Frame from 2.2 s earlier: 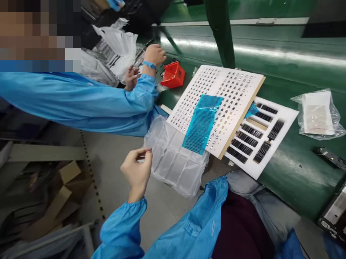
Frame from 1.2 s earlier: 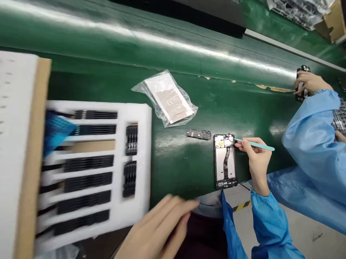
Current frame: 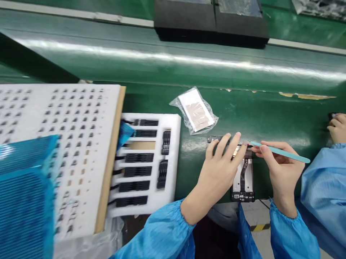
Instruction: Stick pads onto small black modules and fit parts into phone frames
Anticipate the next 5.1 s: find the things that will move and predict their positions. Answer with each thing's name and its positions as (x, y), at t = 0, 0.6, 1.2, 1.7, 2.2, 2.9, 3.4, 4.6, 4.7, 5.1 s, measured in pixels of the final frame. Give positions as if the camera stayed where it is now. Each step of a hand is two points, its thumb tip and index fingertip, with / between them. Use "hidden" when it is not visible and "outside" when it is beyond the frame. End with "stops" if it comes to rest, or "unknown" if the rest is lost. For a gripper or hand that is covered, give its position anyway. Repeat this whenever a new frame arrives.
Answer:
teal tweezers: (280, 152) (230, 113) (228, 114) (229, 113) (227, 113) (227, 114) (227, 113) (239, 116) (260, 126) (272, 154)
small beige adhesive pad: hidden hidden hidden hidden hidden hidden hidden (213, 123) (231, 127) (246, 147)
left hand: (233, 157)/(243, 144) (198, 137)/(208, 127) (197, 137)/(207, 127) (196, 137)/(206, 128) (195, 137)/(206, 128) (196, 138)/(206, 128) (198, 137)/(206, 127) (198, 138)/(207, 127) (197, 139)/(207, 128) (229, 155)/(236, 149)
right hand: (260, 143)/(262, 143) (212, 118)/(218, 118) (210, 118)/(217, 119) (211, 118)/(217, 117) (210, 118)/(216, 118) (209, 118)/(217, 119) (209, 120)/(217, 118) (220, 118)/(227, 119) (239, 126)/(244, 126) (255, 149)/(258, 150)

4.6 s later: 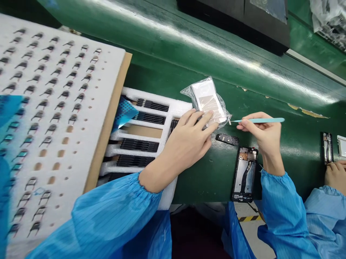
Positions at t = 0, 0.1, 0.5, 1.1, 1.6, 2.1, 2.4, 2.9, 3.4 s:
teal tweezers: (259, 121) (278, 135) (276, 162) (275, 159) (275, 160) (274, 162) (275, 163) (273, 165) (272, 167)
small beige adhesive pad: (230, 122) (247, 130) (252, 151) (252, 151) (253, 151) (253, 152) (253, 153) hidden hidden
left hand: (207, 134)/(218, 125) (207, 135)/(219, 126) (238, 157)/(244, 151) (243, 153)/(246, 149) stops
right hand: (239, 120)/(244, 121) (257, 131)/(260, 132) (261, 154)/(263, 155) (261, 152)/(261, 154) (261, 152)/(261, 155) (260, 154)/(259, 156) (260, 155)/(260, 158) (259, 157)/(258, 158) (260, 158)/(257, 159)

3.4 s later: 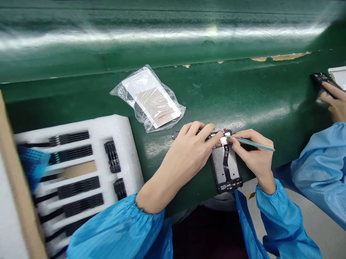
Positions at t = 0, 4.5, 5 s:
left hand: (212, 140)/(220, 133) outside outside

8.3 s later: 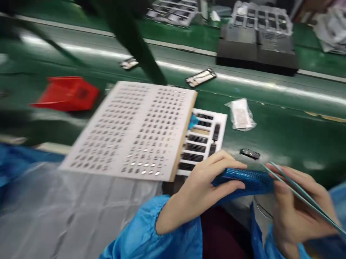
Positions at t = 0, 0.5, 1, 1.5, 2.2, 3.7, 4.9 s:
teal tweezers: (304, 197) (280, 175) (275, 173) (274, 173) (274, 173) (275, 170) (277, 168)
left hand: (245, 184)/(249, 171) (249, 173)/(251, 171) (248, 170)/(251, 169) stops
right hand: (269, 177)/(277, 171) (264, 163)/(269, 157) (261, 175)/(263, 169) (257, 175)/(261, 166) (257, 176)/(261, 165) (263, 173)/(266, 166) (267, 167)/(267, 167)

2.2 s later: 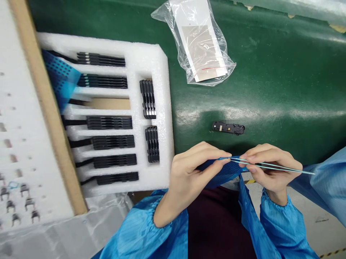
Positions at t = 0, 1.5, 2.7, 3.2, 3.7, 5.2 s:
teal tweezers: (270, 166) (273, 161) (277, 154) (274, 158) (271, 156) (270, 171)
left hand: (225, 160)/(232, 159) (227, 158)/(234, 159) (227, 157)/(233, 159) (228, 158)/(233, 158) (227, 158)/(233, 158) (223, 153)/(229, 157)
right hand: (240, 167)/(248, 157) (252, 166)/(256, 155) (259, 152)/(259, 153) (251, 160)/(260, 153) (258, 162)/(258, 154) (239, 167)/(244, 161)

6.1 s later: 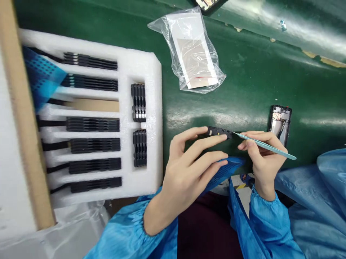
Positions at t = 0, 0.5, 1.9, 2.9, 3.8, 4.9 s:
teal tweezers: (265, 145) (262, 146) (288, 174) hidden (270, 168) (263, 166)
blue sheet of adhesive pads: (222, 173) (215, 175) (217, 175) (224, 169) (220, 194) (215, 193)
small black module: (220, 132) (219, 133) (221, 135) (216, 140) stops
left hand: (221, 157)/(227, 158) (218, 147)/(225, 147) (215, 146)/(222, 146) (209, 159)/(215, 162) (228, 191)/(235, 175) (227, 183)/(228, 174)
right hand: (245, 140)/(247, 141) (242, 139)/(244, 140) (261, 145)/(246, 135) unknown

